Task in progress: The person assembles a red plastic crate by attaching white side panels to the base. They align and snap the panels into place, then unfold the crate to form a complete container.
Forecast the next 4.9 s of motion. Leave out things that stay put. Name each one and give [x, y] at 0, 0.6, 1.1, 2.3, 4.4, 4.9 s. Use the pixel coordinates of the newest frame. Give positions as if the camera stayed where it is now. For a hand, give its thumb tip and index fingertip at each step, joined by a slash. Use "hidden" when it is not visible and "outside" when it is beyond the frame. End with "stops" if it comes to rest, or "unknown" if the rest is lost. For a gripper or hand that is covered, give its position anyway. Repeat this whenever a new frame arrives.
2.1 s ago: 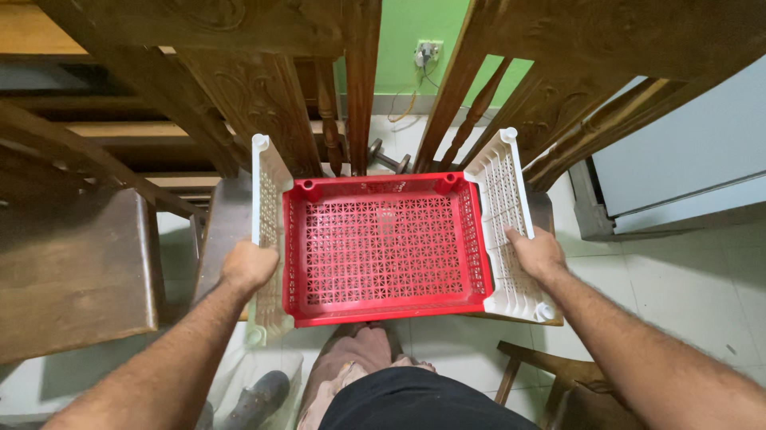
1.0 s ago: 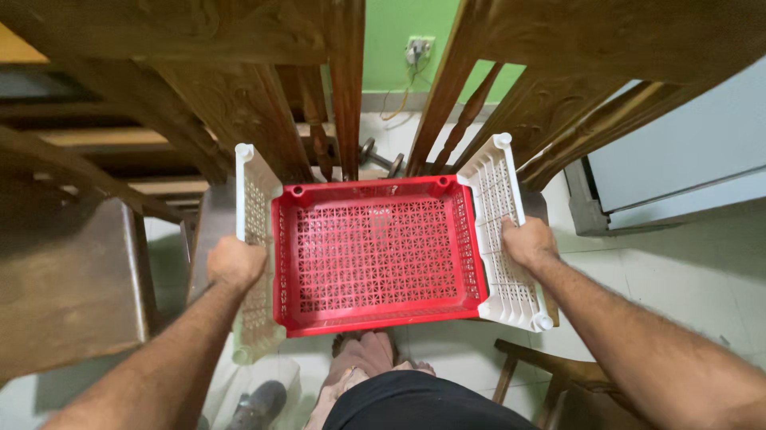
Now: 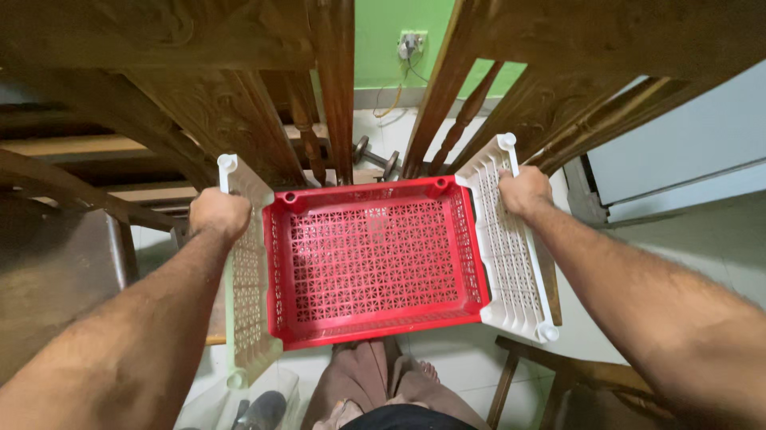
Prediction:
red crate base with white side panels: [375, 262] [368, 259] [376, 255] [352, 237] stops
left hand: [235, 202]/[229, 205] [245, 297]/[240, 300] [247, 297]/[241, 298] outside unknown
right hand: [499, 170]/[506, 176] [515, 288]/[521, 289] [526, 285]/[528, 292] outside/[315, 409] outside outside

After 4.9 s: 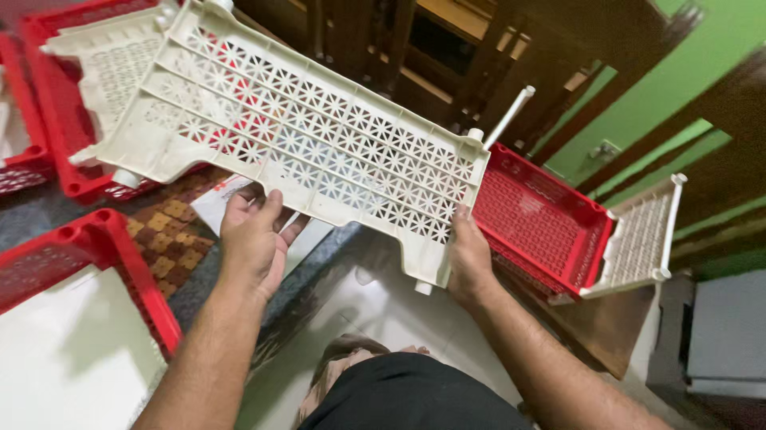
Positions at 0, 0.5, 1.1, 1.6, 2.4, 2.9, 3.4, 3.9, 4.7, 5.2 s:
long white lattice panel: [305, 141] [512, 185] [616, 159] [632, 162] [680, 81] [657, 87] [649, 98] stops
left hand: [275, 194]/[267, 181] [349, 176]/[351, 172] [445, 147]/[448, 141] [482, 143]/[476, 144] [550, 79]/[554, 77] [547, 86]/[551, 82] [548, 87]/[551, 82] [552, 90]/[552, 85] [550, 95]/[554, 93] [547, 89]/[552, 86]
right hand: [461, 208]/[438, 200] [626, 246]/[600, 234] [706, 220]/[682, 210] [702, 218]/[681, 212] outside/[739, 147] [747, 137]/[718, 151] [685, 163]/[689, 160] [678, 161]/[680, 161] [685, 164]/[691, 159] [683, 161]/[689, 159]

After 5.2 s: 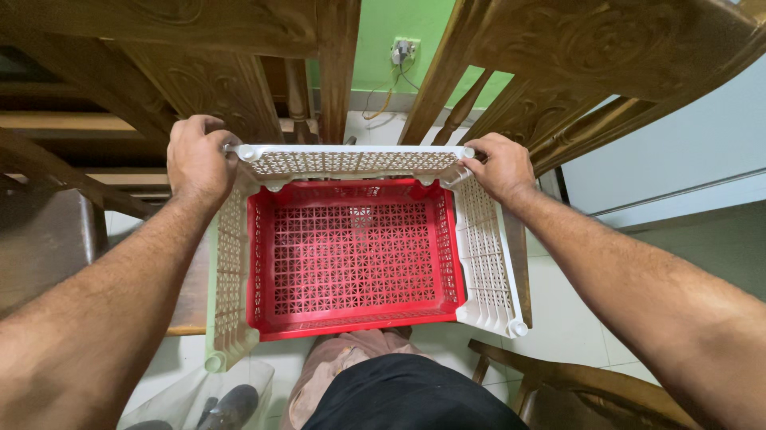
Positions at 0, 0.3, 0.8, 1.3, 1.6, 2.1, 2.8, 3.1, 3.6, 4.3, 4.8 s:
left hand: [229, 156]/[234, 149] [231, 154]/[232, 147] [230, 155]/[229, 149] [232, 171]/[230, 161] [230, 169]/[229, 158] [231, 182]/[225, 168] [233, 180]/[238, 172] [235, 174]/[237, 168] [248, 179]/[230, 144] [229, 246]/[202, 246] [196, 281]/[187, 269]
right hand: [461, 160]/[468, 149] [462, 164]/[470, 151] [477, 161]/[476, 151] [473, 151]/[473, 145] [471, 154]/[471, 149] [471, 159]/[467, 156] [472, 164]/[469, 164] [477, 164]/[470, 164] [477, 169]/[477, 127] [487, 210]/[488, 206] [489, 217]/[486, 212]

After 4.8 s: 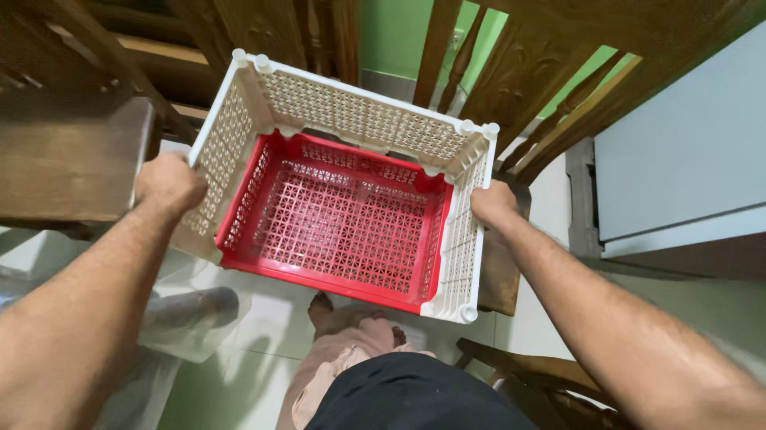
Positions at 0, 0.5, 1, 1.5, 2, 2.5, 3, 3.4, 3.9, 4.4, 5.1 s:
red crate base with white side panels: [339, 227] [208, 218] outside outside outside outside outside outside outside hidden hidden
long white lattice panel: [357, 117] [191, 50] outside outside outside outside hidden hidden hidden hidden hidden
left hand: [197, 179]/[193, 169] outside outside outside outside unknown
right hand: [477, 188]/[477, 187] [379, 113]/[378, 112] [139, 68]/[160, 65] outside outside outside outside outside outside unknown

